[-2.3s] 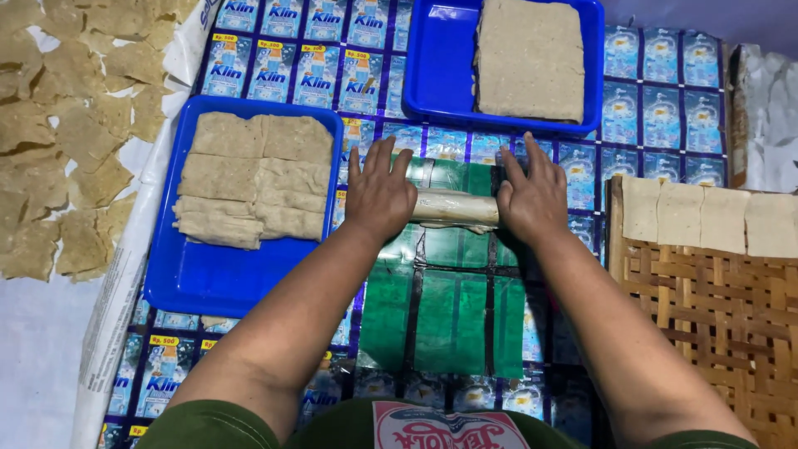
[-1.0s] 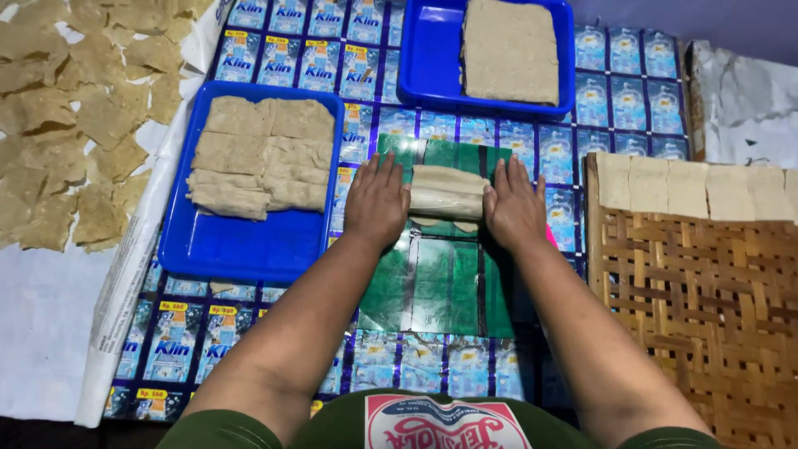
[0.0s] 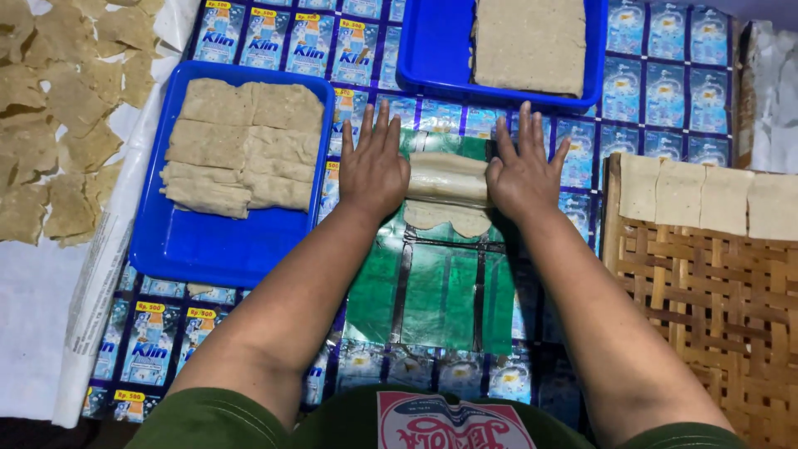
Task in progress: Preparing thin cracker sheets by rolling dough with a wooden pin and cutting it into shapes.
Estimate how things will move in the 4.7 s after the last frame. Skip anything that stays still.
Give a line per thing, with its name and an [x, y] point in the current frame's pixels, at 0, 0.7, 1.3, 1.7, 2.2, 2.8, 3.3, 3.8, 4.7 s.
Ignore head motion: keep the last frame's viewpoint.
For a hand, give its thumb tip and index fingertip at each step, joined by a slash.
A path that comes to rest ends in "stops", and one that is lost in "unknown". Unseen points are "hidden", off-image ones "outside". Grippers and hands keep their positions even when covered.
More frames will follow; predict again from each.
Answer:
wooden rolling pin: [446, 186] [450, 232] [450, 205] [451, 189] [443, 226] [443, 230] [453, 187] [441, 207] [446, 235]
left hand: [399, 155]/[397, 118] [402, 235]/[406, 205] [412, 171]/[407, 146] [404, 146]/[404, 101] [403, 224]/[406, 199] [410, 230]/[407, 199] [412, 133]/[406, 95] [405, 193]/[404, 162] [407, 251]/[409, 217]
right hand: [496, 160]/[503, 120] [494, 237]/[510, 202] [491, 174]/[505, 140] [491, 143]/[505, 103] [483, 218]/[497, 187] [478, 217]/[498, 184] [493, 125]/[513, 88] [475, 186]/[486, 153] [477, 245]/[499, 211]

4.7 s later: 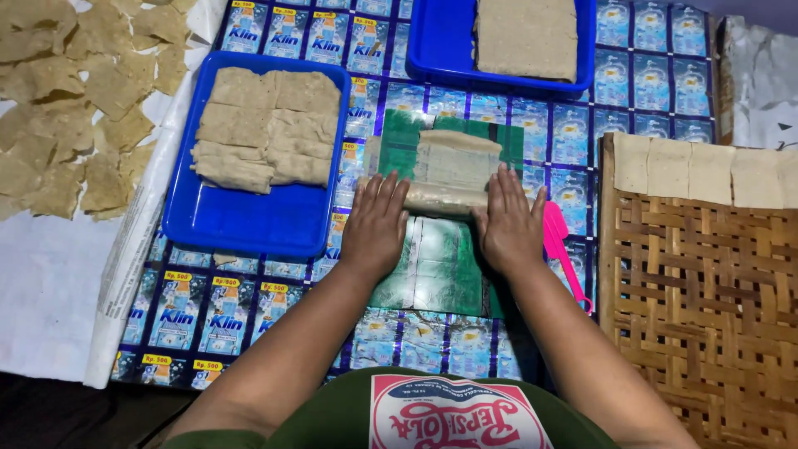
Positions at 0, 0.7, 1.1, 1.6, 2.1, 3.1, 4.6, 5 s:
wooden rolling pin: [444, 200] [440, 173] [450, 146] [436, 182] [421, 179] [382, 158] [379, 163] [376, 162]
pink plastic spatula: [562, 253] [562, 253] [562, 253] [562, 253] [558, 239] [490, 226] [426, 230] [422, 215]
left hand: [407, 215]/[408, 182] [413, 151]/[405, 120] [412, 89]/[397, 49] [406, 191]/[398, 154] [392, 231]/[372, 203] [383, 230]/[393, 213] stops
right hand: [474, 211]/[494, 177] [468, 152]/[484, 119] [481, 84]/[504, 51] [463, 197]/[486, 156] [558, 264]/[571, 242] [486, 247]/[496, 246] [433, 255]/[445, 245] [429, 239]/[440, 237]

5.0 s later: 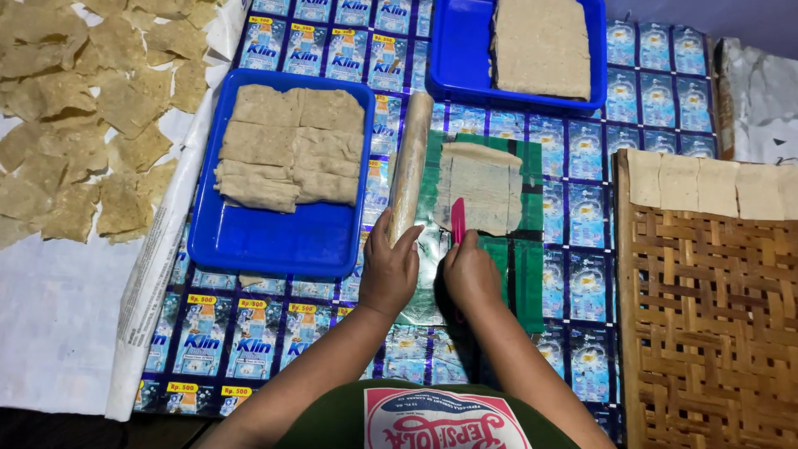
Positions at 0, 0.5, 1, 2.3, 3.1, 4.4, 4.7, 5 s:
pink plastic spatula: [459, 226] [456, 187] [516, 174] [525, 185] [524, 197] [481, 220] [542, 221] [541, 235]
right hand: [455, 248]/[464, 245] [453, 208]/[462, 209] [531, 190]/[526, 185] [539, 191]/[541, 193] [540, 207]/[539, 207] [492, 228]/[491, 222] [555, 247]/[548, 221] [549, 253]/[536, 236]

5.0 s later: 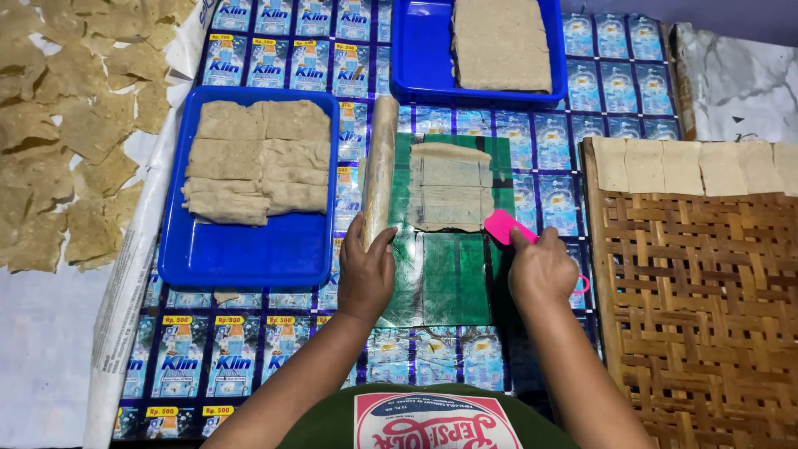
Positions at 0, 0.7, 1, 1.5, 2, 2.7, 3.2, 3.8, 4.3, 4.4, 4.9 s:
pink plastic spatula: [516, 233] [482, 210] [529, 203] [449, 266] [427, 253] [493, 226] [496, 224] [520, 234] stops
cut rectangular dough piece: [450, 206] [450, 206] [450, 206] [450, 206] [450, 206] [455, 201] [432, 186] [437, 209] [507, 252] [523, 258] [606, 246]
left hand: [387, 248]/[397, 230] [388, 250]/[398, 232] [388, 250]/[398, 232] [389, 253]/[398, 234] [390, 253]/[398, 234] [465, 257]/[446, 204] [439, 183]/[434, 179] [430, 192]/[431, 188] [500, 233]/[501, 228] [516, 241]/[515, 237] [536, 269]/[533, 286]
right hand: [527, 250]/[513, 235] [494, 229]/[497, 224] [532, 224]/[537, 224] [457, 289]/[461, 286] [435, 278]/[438, 273] [501, 237]/[496, 232] [513, 239]/[500, 230] [488, 206]/[465, 204] [549, 259]/[542, 254] [564, 266]/[558, 261] [636, 247]/[638, 244]

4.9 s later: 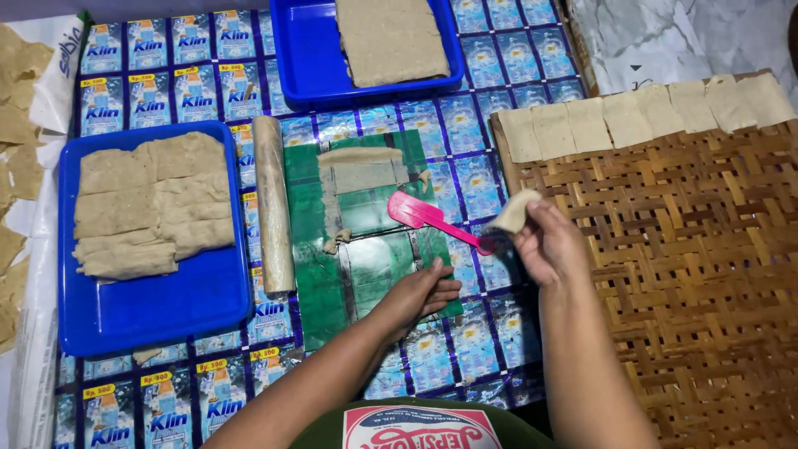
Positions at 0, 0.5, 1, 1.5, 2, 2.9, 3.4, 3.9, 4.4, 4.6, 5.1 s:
pink plastic spatula: [436, 221] [436, 221] [436, 221] [436, 221] [430, 213] [338, 256] [363, 200] [409, 196] [401, 172] [368, 172] [401, 163]
rolled dough sheet: [362, 170] [362, 170] [362, 170] [362, 170] [362, 170] [362, 170] [362, 170] [362, 170] [362, 170] [362, 170] [345, 170]
cut rectangular dough piece: [514, 212] [540, 174] [540, 181] [540, 185] [520, 189] stops
left hand: [437, 256]/[450, 269] [430, 271]/[439, 264] [428, 271]/[438, 264] [429, 275]/[439, 265] [384, 293]/[393, 280] [342, 306]/[327, 275] [339, 305]/[326, 275] [340, 267]/[320, 237] [337, 259]/[316, 230] [325, 248]/[324, 229] [333, 188]/[337, 181]
right hand: [538, 207]/[539, 204] [550, 192]/[562, 187] [547, 200]/[562, 192] [550, 217]/[567, 202] [450, 245]/[438, 216] [364, 278]/[341, 260] [374, 220]/[374, 215] [409, 223]/[411, 213] [403, 197]/[404, 182] [387, 208]/[379, 187] [414, 184]/[419, 182]

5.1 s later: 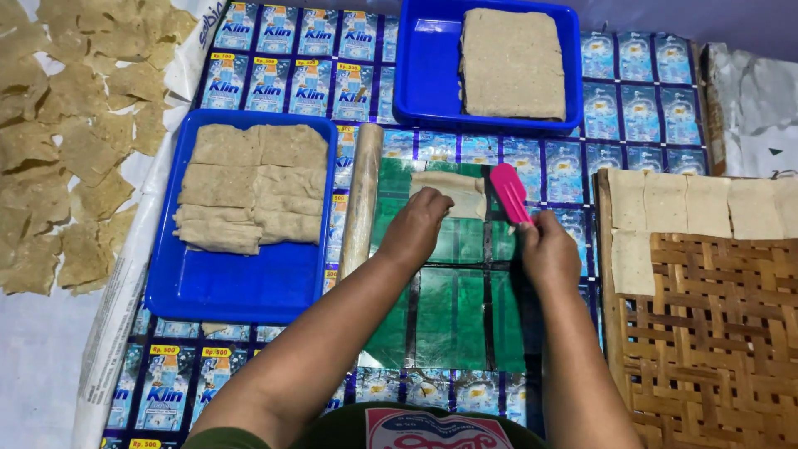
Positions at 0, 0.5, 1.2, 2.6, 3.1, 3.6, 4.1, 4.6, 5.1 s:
wooden rolling pin: [360, 207] [360, 207] [360, 207] [457, 197] [455, 201] [444, 207] [439, 217] [440, 213] [449, 203]
pink plastic spatula: [515, 203] [531, 204] [496, 220] [512, 258] [512, 258] [512, 258] [512, 258] [512, 258] [539, 286]
rolled dough sheet: [451, 195] [453, 192] [448, 207] [442, 232] stops
left hand: [445, 213]/[450, 207] [393, 199]/[416, 159] [414, 223]/[434, 200] [428, 175]/[415, 179] [415, 175]/[408, 177] [403, 187]/[400, 155] [403, 220]/[401, 196] [403, 195]/[403, 173] [397, 173]/[400, 148]
right hand: [525, 229]/[530, 228] [546, 229]/[547, 218] [528, 247]/[513, 229] [493, 171]/[504, 180] [495, 175]/[499, 173] [483, 187]/[480, 161] [472, 216]/[484, 184] [472, 192]/[474, 159] [490, 257]/[529, 213]

